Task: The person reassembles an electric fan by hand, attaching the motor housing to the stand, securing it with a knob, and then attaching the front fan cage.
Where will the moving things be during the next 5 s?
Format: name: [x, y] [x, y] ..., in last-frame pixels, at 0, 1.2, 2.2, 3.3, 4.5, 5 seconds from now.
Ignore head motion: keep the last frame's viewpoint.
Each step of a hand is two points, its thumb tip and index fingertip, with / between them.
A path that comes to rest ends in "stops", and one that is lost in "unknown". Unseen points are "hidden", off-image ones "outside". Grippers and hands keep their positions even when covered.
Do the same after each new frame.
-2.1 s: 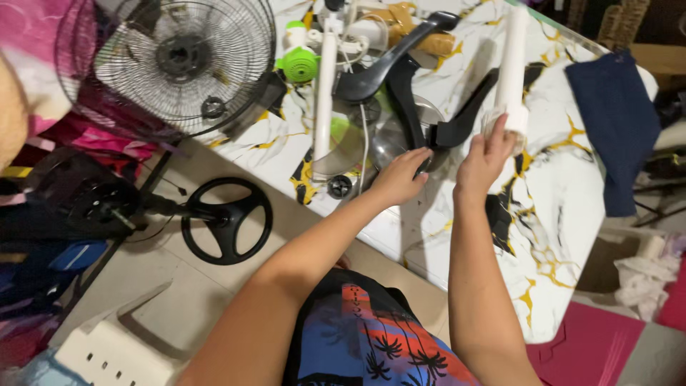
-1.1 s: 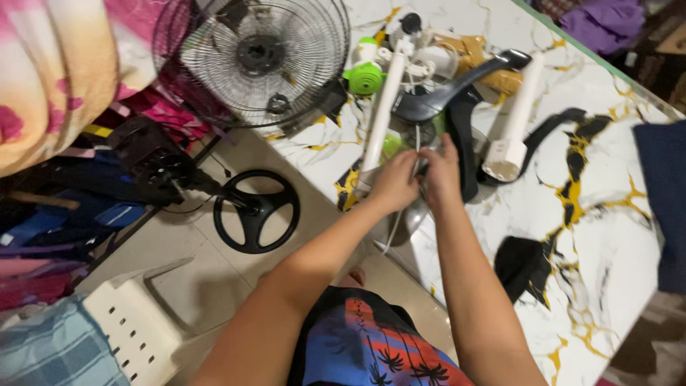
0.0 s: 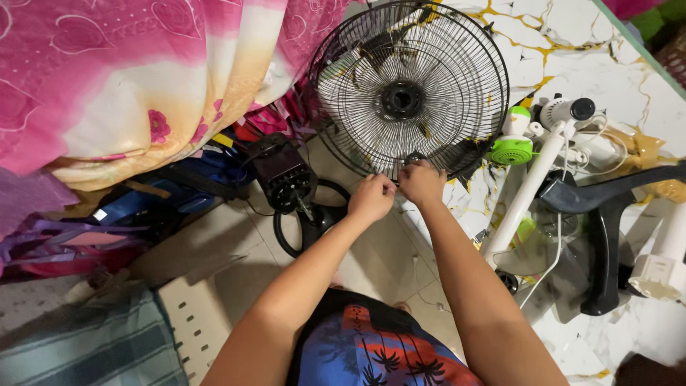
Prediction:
black wire fan cage: [403, 99] [403, 99] [415, 91] [588, 250] [458, 342] [479, 358]
black cloth: [644, 371] [644, 371] [644, 371] outside outside [385, 382]
black plastic ring nut: [415, 160] [472, 190] [475, 195] [563, 358] stops
left hand: [391, 191]/[390, 189] [473, 193]/[471, 182] [411, 160]/[401, 157] [499, 343]/[494, 293] outside/[353, 350] outside/[357, 356]
right hand: [402, 174]/[403, 171] [493, 195]/[486, 195] [459, 199]/[492, 183] outside/[609, 380] [386, 360]/[373, 344] [418, 347]/[394, 328]

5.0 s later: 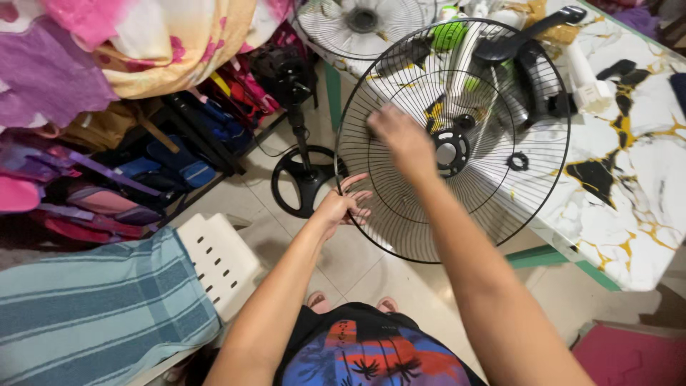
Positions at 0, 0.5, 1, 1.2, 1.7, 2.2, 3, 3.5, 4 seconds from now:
black wire fan cage: [450, 148] [453, 150] [439, 133] [437, 123] [432, 114] [458, 135] [398, 174] [391, 195] [376, 176]
black cloth: [379, 122] [396, 107] [438, 160] [475, 157] [448, 178] [425, 127] [442, 149] [432, 135] [435, 156]
left hand: [354, 211]/[362, 177] [356, 206]/[367, 176] [359, 200]/[364, 171] [362, 197]/[364, 165] [364, 193]/[363, 159] [359, 200]/[368, 165] [367, 137]/[354, 124] [376, 148]/[371, 157] [308, 156]/[323, 169]
right hand: [403, 137]/[381, 115] [400, 130]/[388, 116] [432, 182]/[422, 170] [448, 183]/[449, 155] [435, 194]/[426, 174] [419, 152]/[402, 131] [440, 146]/[444, 108] [446, 153]/[438, 121] [395, 143]/[415, 126]

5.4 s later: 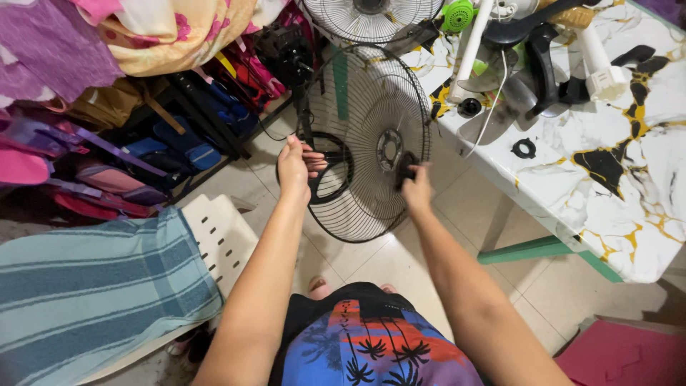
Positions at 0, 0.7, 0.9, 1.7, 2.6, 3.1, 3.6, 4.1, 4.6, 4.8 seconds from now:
black wire fan cage: [373, 146] [365, 135] [370, 149] [370, 143] [382, 142] [358, 169] [360, 174] [375, 158] [373, 145] [367, 137]
black cloth: [406, 168] [380, 182] [412, 166] [380, 114] [318, 152] [367, 94] [370, 101] [429, 153] [420, 141] [391, 144]
left hand: [291, 135]/[309, 148] [286, 136]/[305, 146] [287, 139]/[305, 152] [289, 135]/[307, 149] [298, 130]/[317, 143] [317, 137]/[330, 155] [328, 132]/[333, 157] [295, 130]/[309, 153] [286, 127]/[302, 147] [285, 123]/[303, 142]
right hand: [408, 181]/[410, 165] [384, 196]/[385, 178] [417, 169]/[423, 157] [386, 113]/[394, 101] [340, 146]/[324, 133] [370, 111]/[357, 95] [372, 113]/[367, 100] [427, 150]/[441, 143] [414, 146]/[426, 140] [397, 147]/[407, 139]

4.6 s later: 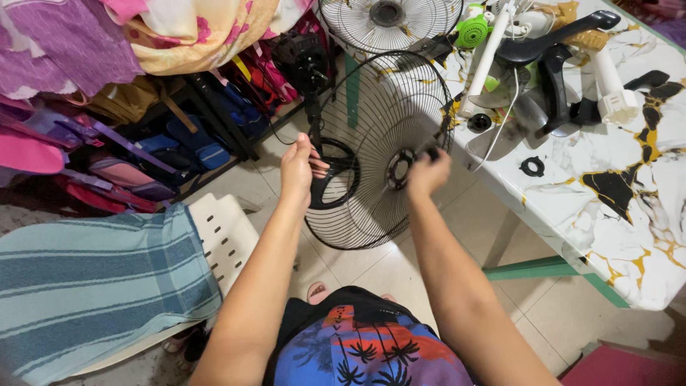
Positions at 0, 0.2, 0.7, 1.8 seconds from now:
black wire fan cage: [384, 155] [379, 147] [383, 147] [390, 135]
black cloth: [430, 153] [401, 154] [415, 163] [395, 135]
left hand: [299, 132]/[314, 153] [299, 129]/[315, 148] [302, 122]/[318, 142] [318, 124]/[332, 145]
right hand: [423, 158]/[436, 153] [406, 158]/[417, 150] [415, 165]/[424, 158] [399, 143]/[405, 135]

